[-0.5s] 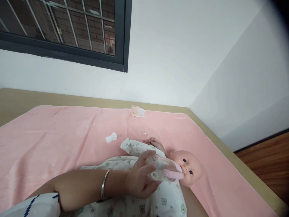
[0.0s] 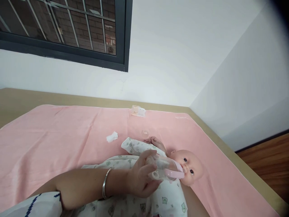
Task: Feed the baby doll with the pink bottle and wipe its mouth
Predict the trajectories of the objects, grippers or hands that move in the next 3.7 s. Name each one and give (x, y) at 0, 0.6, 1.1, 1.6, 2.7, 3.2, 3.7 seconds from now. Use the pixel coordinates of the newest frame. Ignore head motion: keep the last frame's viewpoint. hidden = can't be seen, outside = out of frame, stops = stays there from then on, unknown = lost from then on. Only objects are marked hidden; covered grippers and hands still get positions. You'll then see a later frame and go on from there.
baby doll in white printed onesie: hidden (152, 184) (152, 184) (152, 184) (152, 184) (152, 184) (146, 181)

